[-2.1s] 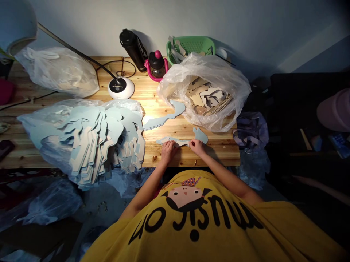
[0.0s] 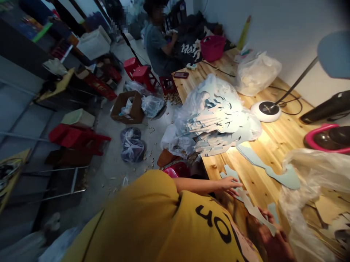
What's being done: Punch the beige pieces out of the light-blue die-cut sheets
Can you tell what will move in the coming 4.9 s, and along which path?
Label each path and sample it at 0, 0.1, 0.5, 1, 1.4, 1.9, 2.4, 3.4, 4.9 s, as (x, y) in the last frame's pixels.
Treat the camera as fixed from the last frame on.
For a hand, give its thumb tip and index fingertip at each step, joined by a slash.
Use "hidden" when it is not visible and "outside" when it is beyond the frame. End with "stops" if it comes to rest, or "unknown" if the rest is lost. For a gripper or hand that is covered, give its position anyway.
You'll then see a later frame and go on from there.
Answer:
light-blue die-cut sheet: (246, 194) (246, 194) (246, 194) (246, 194) (246, 194) (246, 194) (246, 194) (245, 195) (259, 200)
beige cut-out strip: (252, 206) (252, 208) (242, 198) (239, 190) (237, 189) (238, 189) (237, 189) (234, 184) hidden
left hand: (242, 187)/(241, 184) (242, 189)/(242, 188) (231, 183)/(232, 182) (228, 176)/(229, 173) (227, 175)/(227, 173) (228, 175)/(228, 173) (228, 176)/(228, 174) (226, 177)/(224, 172) (267, 198)/(273, 197)

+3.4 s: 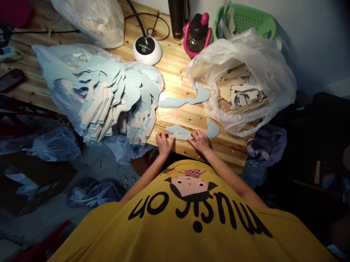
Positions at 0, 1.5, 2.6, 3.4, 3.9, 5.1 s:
beige cut-out strip: hidden (225, 106) (194, 137) (186, 140) (181, 136) (182, 131)
left hand: (173, 138)/(168, 136) (192, 129)/(194, 125) (188, 137)/(187, 141) (173, 139)/(171, 143) (188, 149)/(186, 146) (170, 130)/(167, 132)
right hand: (188, 140)/(190, 136) (220, 111)/(221, 115) (202, 139)/(207, 145) (214, 136)/(218, 140) (191, 146)/(189, 147) (196, 135)/(196, 135)

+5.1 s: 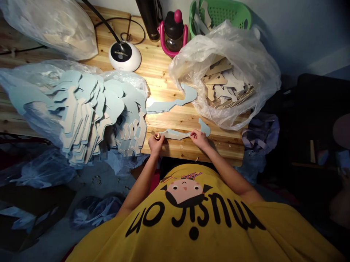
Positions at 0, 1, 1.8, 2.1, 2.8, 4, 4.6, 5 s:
beige cut-out strip: (176, 135) (175, 135) (169, 134) (170, 134) (169, 135) (167, 135) (176, 135) (177, 133)
crumpled tan backing paper: (157, 136) (153, 137) (150, 129) (141, 113) (150, 113) stops
left hand: (163, 136)/(160, 138) (161, 136)/(160, 137) (154, 127)/(155, 132) (147, 118)/(141, 114) (161, 133)/(160, 137) (161, 136)/(159, 137) (165, 133)/(160, 132) (166, 133)/(165, 136)
right hand: (191, 136)/(190, 136) (193, 135)/(191, 136) (178, 139)/(175, 134) (178, 139)/(175, 134) (176, 137)/(173, 133) (171, 138)/(167, 131) (198, 115)/(195, 111) (211, 99)/(210, 101)

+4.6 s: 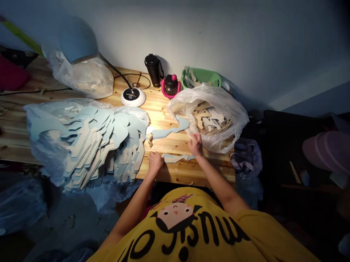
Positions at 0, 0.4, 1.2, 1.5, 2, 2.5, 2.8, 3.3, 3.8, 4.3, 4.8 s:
stack of light-blue die-cut sheets: (171, 130) (171, 130) (170, 131) (174, 151) (171, 167) (188, 166) stops
beige cut-out strip: hidden (205, 122) (204, 138) (218, 155) (202, 164) (201, 159) (192, 167) (192, 172) (188, 173) (181, 169) (178, 165)
left hand: (162, 157)/(157, 156) (163, 157)/(162, 160) (165, 138)/(166, 130) (162, 159)/(168, 153) (155, 177)/(161, 171) (164, 168)/(162, 158) (184, 170)/(186, 161) (187, 172)/(192, 170) (174, 177)/(177, 178) (166, 169)/(165, 168) (166, 161)/(163, 161)
right hand: (191, 141)/(188, 137) (201, 128)/(200, 129) (207, 149)/(206, 146) (221, 160)/(219, 158) (210, 155)/(210, 157) (211, 155)/(211, 156) (195, 163)/(195, 164) (193, 168)/(194, 171) (206, 159)/(209, 164) (195, 171)/(195, 173) (189, 168)/(191, 171)

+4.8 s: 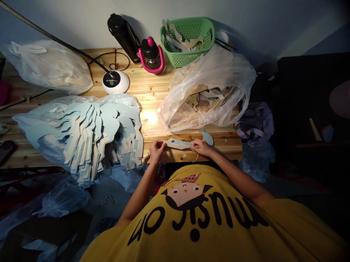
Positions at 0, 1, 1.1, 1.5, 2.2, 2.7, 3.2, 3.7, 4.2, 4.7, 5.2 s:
light-blue die-cut sheet: (189, 143) (189, 143) (189, 143) (189, 143) (190, 142) (192, 143) (100, 121) (108, 129) stops
beige cut-out strip: (178, 145) (179, 144) (179, 144) (176, 143) (176, 142) (174, 144) (146, 143) (109, 141) stops
beige cut-out strip: hidden hidden hidden hidden hidden hidden hidden (212, 102) (195, 137) (197, 150) (192, 148)
left hand: (165, 143)/(163, 144) (167, 144)/(165, 144) (166, 144)/(165, 145) (184, 149)/(188, 144) (187, 149)/(189, 145) (188, 150)/(191, 149) (106, 146)/(96, 140) (162, 140)/(164, 137) (194, 149)/(201, 146) (196, 156)/(196, 154) (186, 149)/(186, 153)
right hand: (190, 146)/(193, 149) (192, 142)/(194, 144) (192, 142)/(194, 144) (192, 142)/(194, 144) (202, 151)/(196, 147) (216, 146)/(214, 141) (214, 115)/(212, 114) (207, 116)/(208, 109) (202, 149)/(201, 153) (197, 154)/(200, 156) (202, 149)/(206, 152)

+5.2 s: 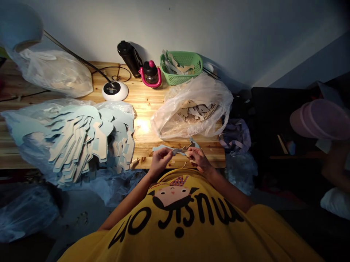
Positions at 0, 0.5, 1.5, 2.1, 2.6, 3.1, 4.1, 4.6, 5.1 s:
beige cut-out strip: (178, 152) (175, 154) (173, 159) (173, 151) stops
left hand: (173, 152)/(173, 156) (160, 153)/(160, 158) (165, 161)/(164, 160) (161, 149)/(159, 149) (161, 149)/(159, 150) (160, 149)/(159, 149) (160, 149)/(157, 149) (156, 150)/(155, 151) (159, 154)/(158, 155)
right hand: (187, 153)/(191, 156) (203, 149)/(205, 152) (185, 155)/(185, 156) (185, 153)/(183, 153) stops

